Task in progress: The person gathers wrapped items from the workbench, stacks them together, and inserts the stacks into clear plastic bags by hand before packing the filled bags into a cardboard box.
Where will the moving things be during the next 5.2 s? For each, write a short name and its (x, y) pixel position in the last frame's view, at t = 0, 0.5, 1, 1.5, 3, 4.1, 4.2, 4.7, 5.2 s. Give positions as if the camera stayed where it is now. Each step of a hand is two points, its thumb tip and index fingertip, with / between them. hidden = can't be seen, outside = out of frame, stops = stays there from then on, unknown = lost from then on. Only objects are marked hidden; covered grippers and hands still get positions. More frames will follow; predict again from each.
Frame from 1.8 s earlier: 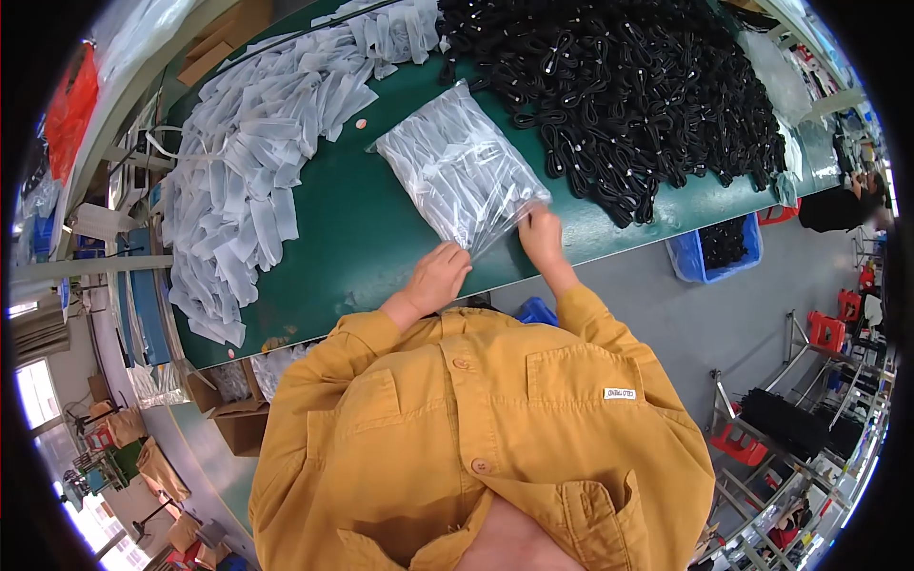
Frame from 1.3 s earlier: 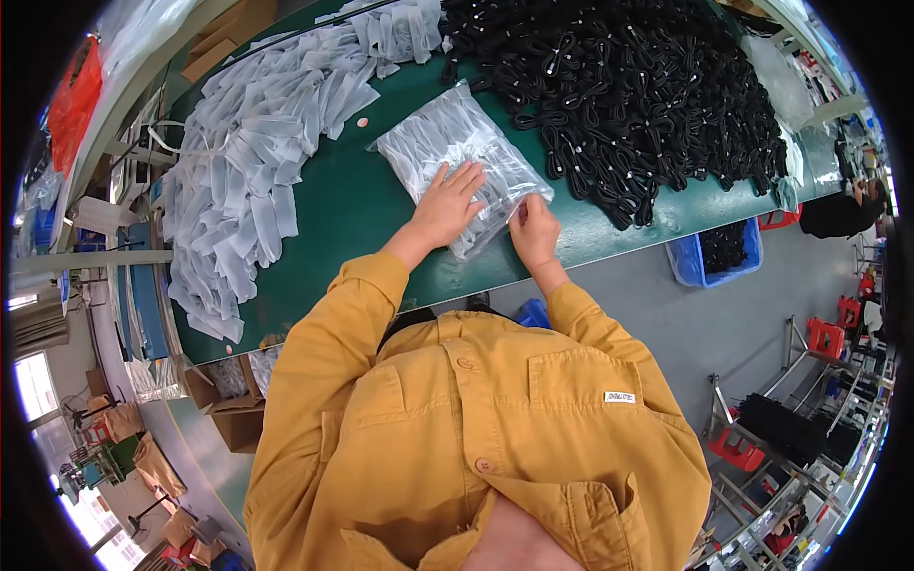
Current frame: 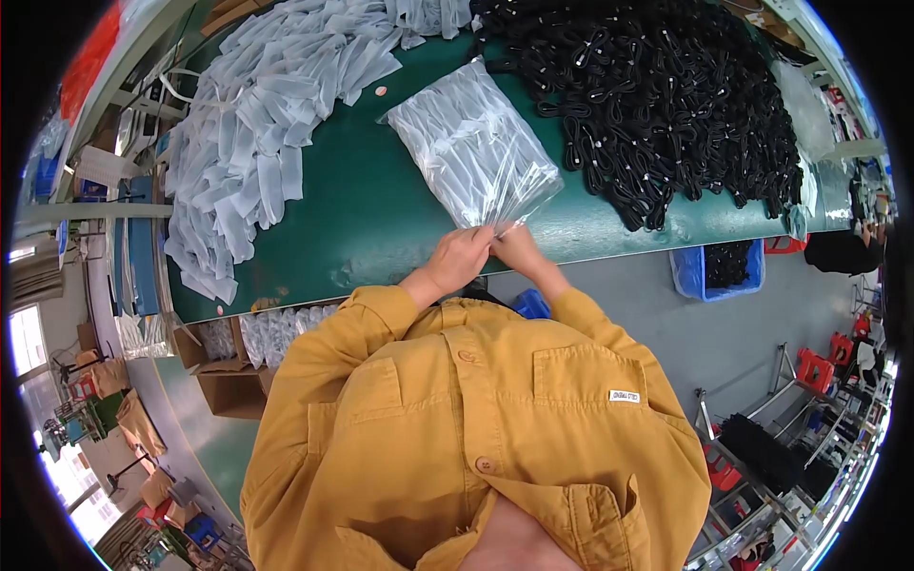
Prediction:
clear plastic bag filled with wrapped items: (473, 147) (470, 146) (469, 143) (467, 141) (341, 304) (223, 410) (228, 402) (258, 387) (268, 377)
left hand: (486, 245)/(484, 241) (467, 235)/(436, 233) (458, 228)/(463, 240) (457, 225)/(452, 238) (271, 357)/(273, 353) (220, 438)/(219, 433) (225, 429)/(226, 426) (259, 406)/(262, 406) (273, 394)/(276, 393)
right hand: (478, 234)/(482, 234) (520, 209)/(529, 217) (505, 192)/(514, 205) (506, 198)/(521, 205) (375, 297)/(351, 285) (206, 395)/(208, 397) (211, 388)/(214, 390) (247, 379)/(247, 379) (259, 371)/(260, 370)

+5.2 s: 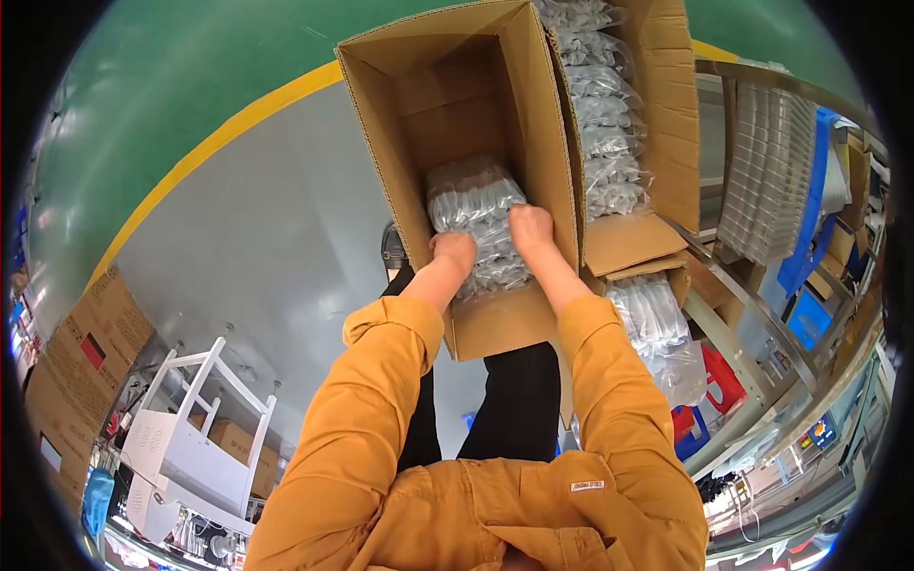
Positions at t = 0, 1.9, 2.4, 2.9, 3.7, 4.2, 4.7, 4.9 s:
clear plastic bag filled with wrapped items: (476, 200) (499, 269) (499, 269) hidden hidden hidden hidden hidden
empty clear plastic bag: hidden hidden hidden hidden (763, 552) (738, 501) (706, 495) (711, 491)

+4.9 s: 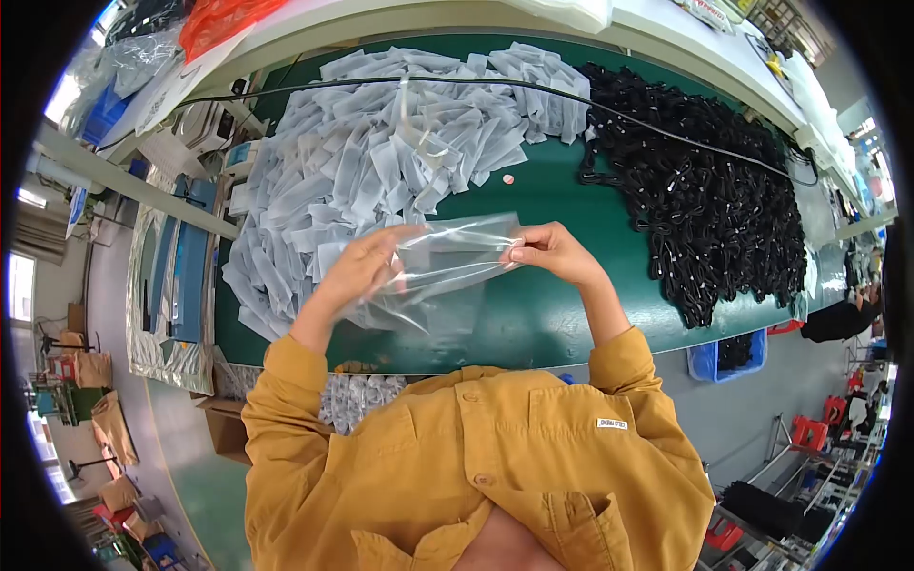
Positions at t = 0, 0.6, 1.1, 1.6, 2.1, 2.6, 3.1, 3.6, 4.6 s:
empty clear plastic bag: (436, 271) (503, 303) (563, 261) (587, 239) (619, 244) stops
bunch of white wrapped items: (546, 94) (546, 94) (546, 94) (546, 94) (546, 94) (540, 85) (558, 73) (560, 90) (550, 173)
left hand: (399, 239)/(417, 234) (557, 262)/(556, 264) (567, 231)/(565, 239) (639, 293)/(640, 287) (573, 286)/(566, 248) (466, 320)/(442, 292) (474, 324)/(456, 306) (475, 322)/(453, 303) (472, 319)/(448, 292)
right hand: (510, 260)/(504, 256) (563, 249)/(584, 265) (643, 267)/(645, 259) (608, 227)/(605, 221) (605, 241)/(598, 241) (552, 68)/(556, 64) (538, 47)/(542, 42) (538, 75)/(539, 68) (565, 90)/(578, 79)

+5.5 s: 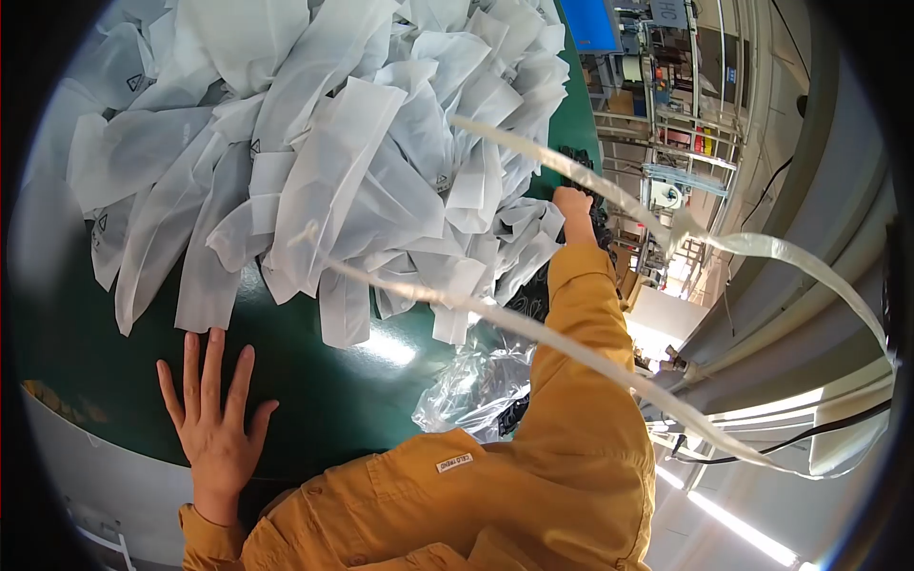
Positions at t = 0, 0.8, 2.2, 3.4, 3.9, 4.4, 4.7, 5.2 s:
empty clear plastic bag: (476, 391) (476, 391) (476, 391) (476, 391) (490, 392) (500, 425) stops
thin white strip: (743, 246) (743, 246) outside hidden hidden hidden hidden hidden
left hand: (258, 404)/(244, 350) (259, 420)/(245, 376) outside outside/(204, 558) (341, 523)/(337, 502) (385, 470)/(380, 448) (365, 476)/(357, 457) (349, 454)/(341, 435)
right hand: (556, 199)/(559, 197) (544, 256)/(562, 225) outside unknown

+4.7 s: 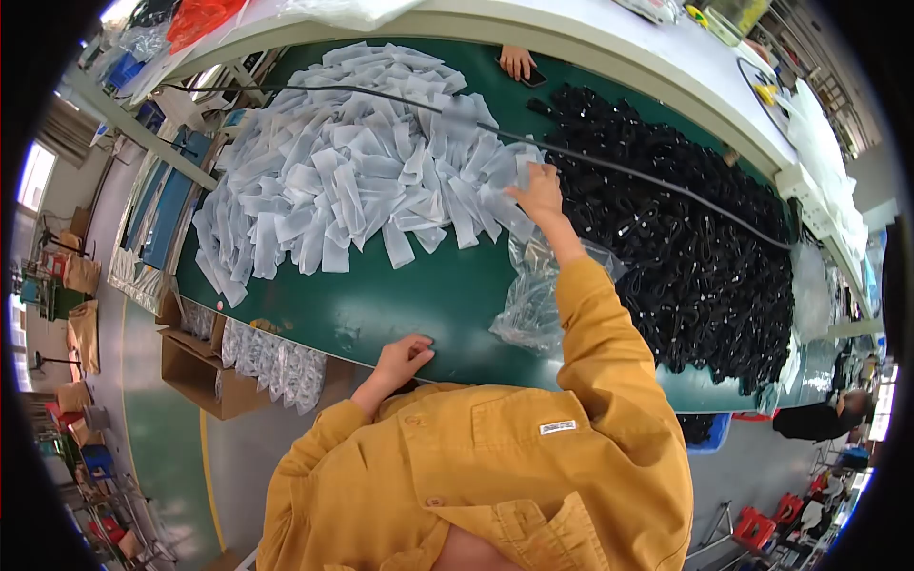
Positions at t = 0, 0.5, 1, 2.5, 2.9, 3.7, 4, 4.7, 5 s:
item in frosted white sleeve: hidden hidden (452, 269) (429, 335) (425, 359) (425, 353) (419, 343) (433, 344) (429, 346)
item in frosted white sleeve: hidden hidden (485, 215) (462, 260) (451, 284) (426, 336) (419, 330) (436, 331) (433, 333)
item in frosted white sleeve: hidden hidden (430, 230) (401, 280) (401, 280) (400, 283) (405, 312) (439, 317) (438, 320)
blue plastic stool: hidden hidden hidden hidden hidden hidden hidden (497, 423) (511, 439)
left hand: (431, 354)/(428, 342) (415, 332)/(412, 323) (416, 285)/(397, 246) (406, 338)/(405, 328) (400, 356)/(404, 345) (402, 355)/(405, 336) (400, 349)/(402, 326) (409, 351)/(417, 321) (408, 354)/(419, 323)
right hand: (507, 193)/(528, 162) (514, 186)/(521, 183) (486, 226)/(482, 228) (476, 286)/(484, 285) (475, 310)/(477, 309) (431, 293)/(431, 280) (436, 319)/(434, 311) (487, 432)/(488, 435) (495, 453)/(497, 452)

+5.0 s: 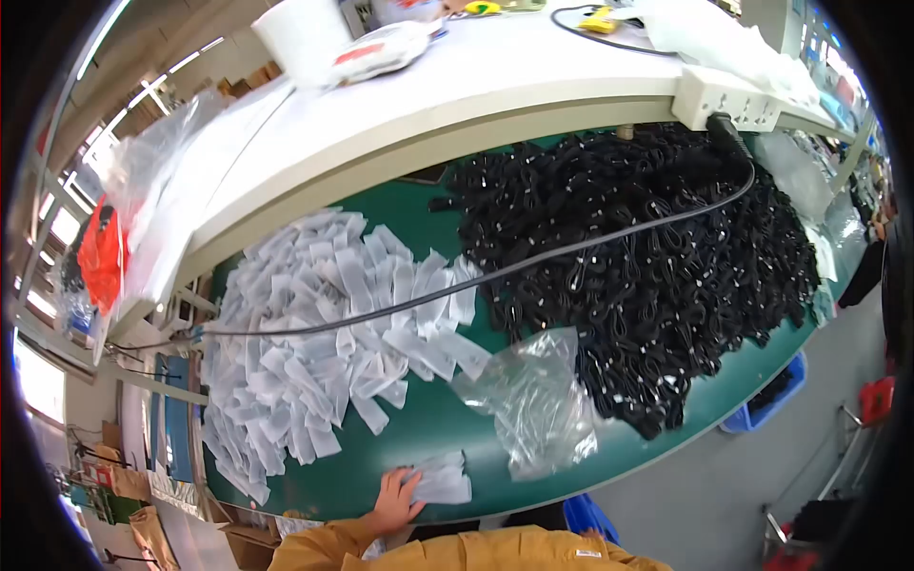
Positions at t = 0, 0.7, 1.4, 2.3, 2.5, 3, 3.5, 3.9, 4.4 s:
item in frosted white sleeve: (438, 477) (439, 477) (439, 478) (434, 481) (432, 482) (433, 486) (429, 481) stops
item in frosted white sleeve: (436, 464) (436, 464) (436, 467) (426, 477) (422, 479) (423, 486) (422, 481) (414, 489) (410, 484)
right hand: (576, 537)/(579, 534) (556, 489)/(559, 490) (542, 477)/(548, 478) (563, 486)/(572, 485) (565, 482)/(574, 480) (486, 541)/(482, 531) (463, 473)/(452, 466) (442, 502)/(411, 483) (417, 453)/(415, 425)

